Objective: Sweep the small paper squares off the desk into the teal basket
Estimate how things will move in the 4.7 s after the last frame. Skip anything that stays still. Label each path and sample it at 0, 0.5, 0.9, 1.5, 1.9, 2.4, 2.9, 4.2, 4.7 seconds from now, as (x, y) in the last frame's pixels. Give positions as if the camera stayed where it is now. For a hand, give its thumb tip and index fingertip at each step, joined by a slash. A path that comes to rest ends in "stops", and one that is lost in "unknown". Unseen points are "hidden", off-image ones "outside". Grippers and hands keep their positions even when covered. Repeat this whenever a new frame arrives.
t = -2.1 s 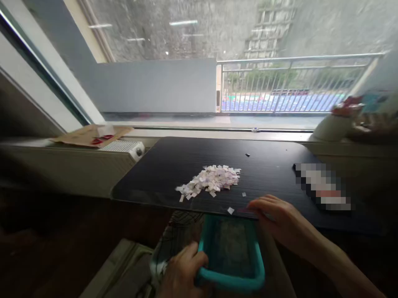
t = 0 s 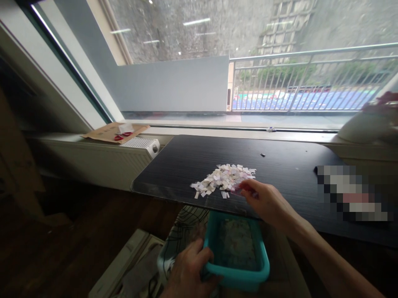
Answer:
teal plastic basket: (236, 248) (238, 248) (238, 249) (238, 248) (239, 249) (252, 254) (269, 264) (287, 271) (280, 265)
translucent pink plastic scraper: (240, 190) (239, 185) (241, 186) (238, 187) (237, 187) (246, 189) (236, 200) (260, 212) (257, 210)
left hand: (211, 275)/(211, 268) (211, 276)/(212, 269) (211, 274)/(212, 268) (212, 276)/(213, 268) (213, 275)/(213, 268) (221, 282)/(222, 273) (251, 294)/(241, 273) outside/(260, 273) (262, 296)/(249, 270)
right hand: (245, 191)/(238, 189) (242, 188)/(236, 185) (249, 188)/(243, 186) (244, 188)/(238, 186) (244, 189)/(239, 190) (253, 192)/(246, 189) (244, 201)/(236, 202) (270, 212)/(262, 209) (266, 212)/(257, 210)

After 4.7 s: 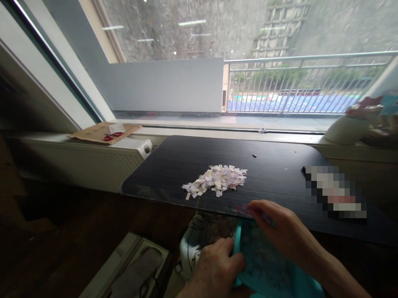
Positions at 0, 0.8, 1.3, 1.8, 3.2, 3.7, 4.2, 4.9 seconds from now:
teal plastic basket: (267, 263) (237, 252) (238, 251) (237, 253) (237, 255) (287, 271) (288, 271) (272, 267)
translucent pink plastic scraper: (246, 210) (247, 179) (251, 188) (249, 186) (252, 197) (253, 196) (250, 193) (252, 198)
left hand: (250, 295)/(238, 270) (206, 279)/(208, 272) (206, 270)/(208, 271) (206, 275)/(208, 270) (203, 279)/(208, 274) (246, 286)/(244, 285) (249, 283)/(247, 284) (230, 282)/(230, 283)
right hand: (254, 211)/(246, 210) (252, 180)/(245, 178) (258, 191)/(251, 187) (256, 189)/(251, 187) (261, 201)/(252, 198) (261, 200)/(253, 198) (258, 197)/(250, 195) (260, 201)/(253, 199)

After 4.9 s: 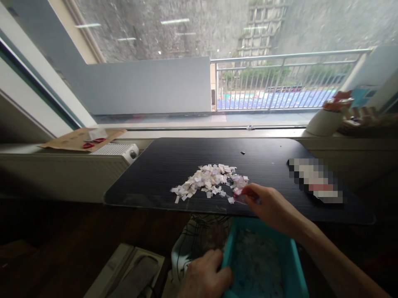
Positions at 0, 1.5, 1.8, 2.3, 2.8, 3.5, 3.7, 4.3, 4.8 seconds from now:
teal plastic basket: (263, 261) (249, 258) (265, 262) (260, 259) (274, 262) (277, 265) (276, 260) (274, 263) (273, 259)
translucent pink plastic scraper: (241, 195) (249, 200) (245, 196) (244, 208) (241, 199) (240, 212) (242, 201) (236, 212) (235, 207)
left hand: (224, 282)/(223, 283) (219, 287)/(216, 279) outside/(232, 277) (228, 284)/(225, 275) (246, 287)/(241, 270) (254, 284)/(246, 266) (250, 282)/(243, 263) (248, 280)/(240, 263) (247, 281)/(239, 264)
right hand: (249, 198)/(242, 197) (255, 203)/(251, 202) (252, 198)/(245, 196) (256, 209)/(249, 213) (251, 201)/(242, 201) (251, 212)/(243, 213) (249, 203)/(241, 204) (246, 212)/(240, 214) (243, 208)/(239, 209)

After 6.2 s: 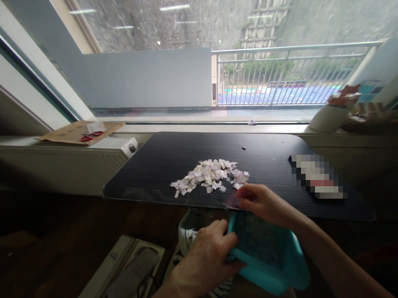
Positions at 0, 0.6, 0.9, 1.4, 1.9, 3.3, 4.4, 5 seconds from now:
teal plastic basket: (266, 248) (262, 251) (257, 253) (258, 253) (257, 252) (287, 262) (286, 260) (283, 258)
translucent pink plastic scraper: (234, 199) (248, 189) (247, 196) (254, 195) (253, 190) (246, 198) (246, 187) (242, 187)
left hand: (240, 265)/(232, 252) (232, 271)/(229, 262) (226, 277)/(225, 268) (224, 276)/(224, 269) (223, 274)/(223, 267) outside/(250, 272) (258, 297)/(249, 270) (251, 295)/(244, 269)
right hand: (241, 202)/(237, 202) (253, 190)/(250, 189) (252, 195)/(249, 195) (259, 195)/(255, 193) (262, 193)/(257, 191) (256, 198)/(249, 199) (253, 191)/(247, 189) (248, 189)/(243, 191)

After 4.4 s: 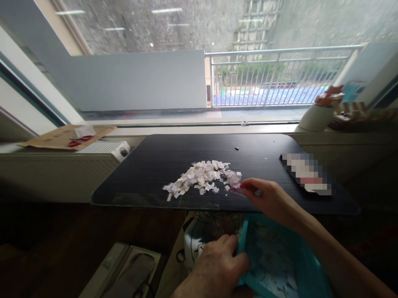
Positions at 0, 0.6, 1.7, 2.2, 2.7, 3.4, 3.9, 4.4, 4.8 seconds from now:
teal plastic basket: (277, 258) (275, 256) (274, 257) (272, 259) (250, 252) (227, 247) stops
translucent pink plastic scraper: (238, 188) (233, 188) (237, 184) (236, 201) (239, 191) (234, 194) (225, 187) (216, 193) (225, 183)
left hand: outside/(242, 271) (244, 296)/(237, 271) (247, 292)/(237, 268) (244, 288)/(236, 267) (217, 275)/(217, 268) (199, 268)/(198, 266) (194, 274)/(196, 271) (194, 275)/(198, 268) (196, 274)/(198, 268)
right hand: (245, 191)/(239, 190) (240, 189)/(235, 192) (242, 188)/(237, 187) (245, 201)/(238, 201) (250, 193)/(242, 194) (242, 197)/(235, 196) (232, 188)/(227, 187) (226, 193)/(220, 193) (234, 187)/(227, 186)

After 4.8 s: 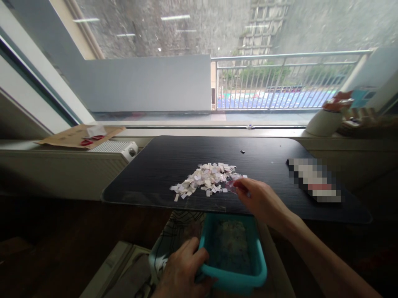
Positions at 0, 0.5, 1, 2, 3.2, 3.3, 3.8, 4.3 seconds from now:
teal plastic basket: (233, 250) (233, 250) (234, 249) (239, 250) (276, 262) stops
translucent pink plastic scraper: (232, 185) (241, 192) (243, 196) (253, 201) (237, 200) (236, 202) (240, 192) (234, 199)
left hand: (202, 275)/(204, 269) (201, 275)/(204, 269) (203, 275)/(207, 269) (210, 273)/(211, 268) (250, 293)/(240, 272) (254, 297)/(241, 273) (252, 296)/(242, 272) (248, 292)/(240, 270)
right hand: (241, 189)/(234, 188) (248, 195)/(243, 196) (250, 196)/(245, 195) (262, 204)/(255, 203) (245, 201)/(235, 200) (244, 202)/(235, 201) (250, 196)/(241, 193) (247, 202)/(237, 201)

